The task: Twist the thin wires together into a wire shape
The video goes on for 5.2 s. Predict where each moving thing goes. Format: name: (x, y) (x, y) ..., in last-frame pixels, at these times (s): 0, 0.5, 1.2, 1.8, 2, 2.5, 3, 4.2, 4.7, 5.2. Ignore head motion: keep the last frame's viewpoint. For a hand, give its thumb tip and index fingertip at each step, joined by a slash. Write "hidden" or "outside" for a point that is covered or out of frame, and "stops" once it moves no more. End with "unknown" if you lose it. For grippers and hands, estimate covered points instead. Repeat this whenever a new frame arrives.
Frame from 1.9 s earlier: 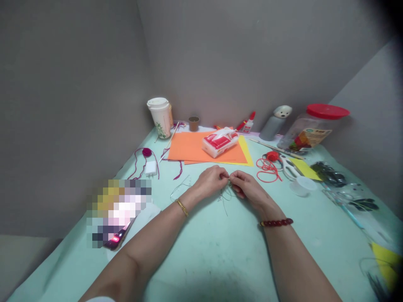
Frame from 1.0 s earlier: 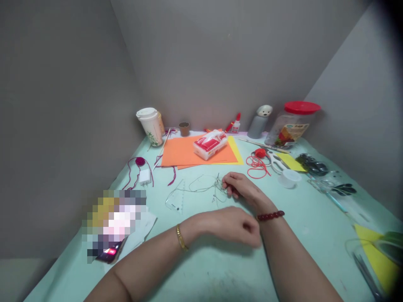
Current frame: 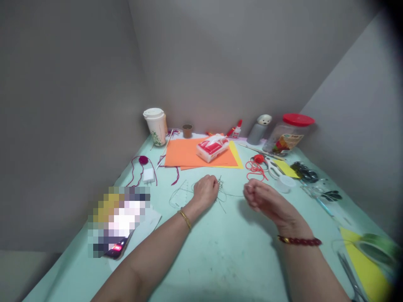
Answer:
left hand: (216, 183)/(216, 186) (215, 184)/(216, 187) (215, 183)/(215, 186) (216, 183)/(214, 187) (216, 183)/(213, 186) (215, 184)/(212, 186) (215, 183)/(212, 186) (220, 192)/(219, 190) (221, 195)/(220, 196) (221, 198)/(221, 195)
right hand: (257, 189)/(255, 194) (226, 182)/(228, 186) (225, 186)/(227, 186) (225, 184)/(229, 184) (226, 186)/(231, 186) (224, 185)/(230, 187) (224, 185)/(229, 187) (227, 185)/(225, 188) (230, 179)/(227, 185) (242, 178)/(240, 179)

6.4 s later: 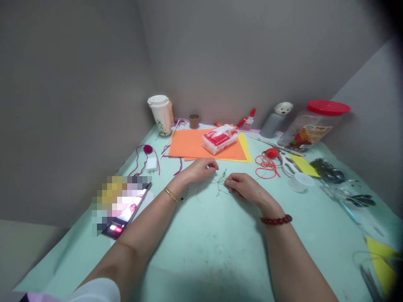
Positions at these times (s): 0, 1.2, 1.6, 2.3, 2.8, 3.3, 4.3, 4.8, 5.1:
left hand: (216, 171)/(218, 173) (214, 183)/(214, 182) (209, 178)/(208, 179) (202, 177)/(202, 178) (221, 191)/(226, 177) (229, 187)/(226, 185) (216, 186)/(224, 186) (222, 180)/(223, 187) (224, 180)/(224, 186)
right hand: (227, 183)/(229, 188) (225, 189)/(233, 194) (230, 189)/(234, 194) (227, 188)/(228, 190) (228, 185)/(231, 189) (229, 185)/(231, 189) (245, 188)/(246, 190) (255, 182)/(253, 183) (226, 177)/(226, 172)

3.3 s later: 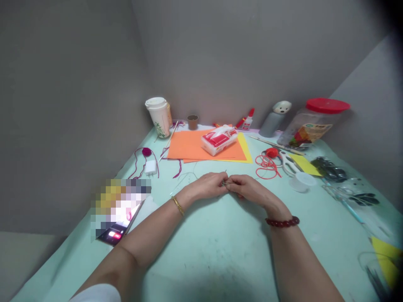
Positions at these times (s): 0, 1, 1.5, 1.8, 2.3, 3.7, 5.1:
left hand: (229, 189)/(226, 186) (216, 189)/(225, 188) (223, 182)/(224, 189) (224, 182)/(224, 188) (226, 186)/(224, 184) (211, 165)/(210, 165) (207, 162)/(205, 162)
right hand: (229, 186)/(232, 191) (246, 189)/(247, 192) (256, 183)/(254, 184) (226, 178)/(226, 174) (227, 184)/(227, 184) (225, 184)/(228, 190) (226, 187)/(227, 191)

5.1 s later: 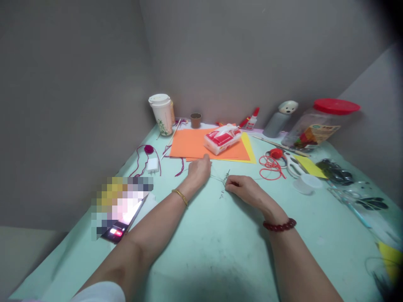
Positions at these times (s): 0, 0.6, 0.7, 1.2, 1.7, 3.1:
left hand: (210, 161)/(207, 161) (223, 173)/(227, 174) (222, 177)/(226, 176) (223, 179)/(224, 182) (222, 177)/(224, 180) (223, 170)/(222, 173)

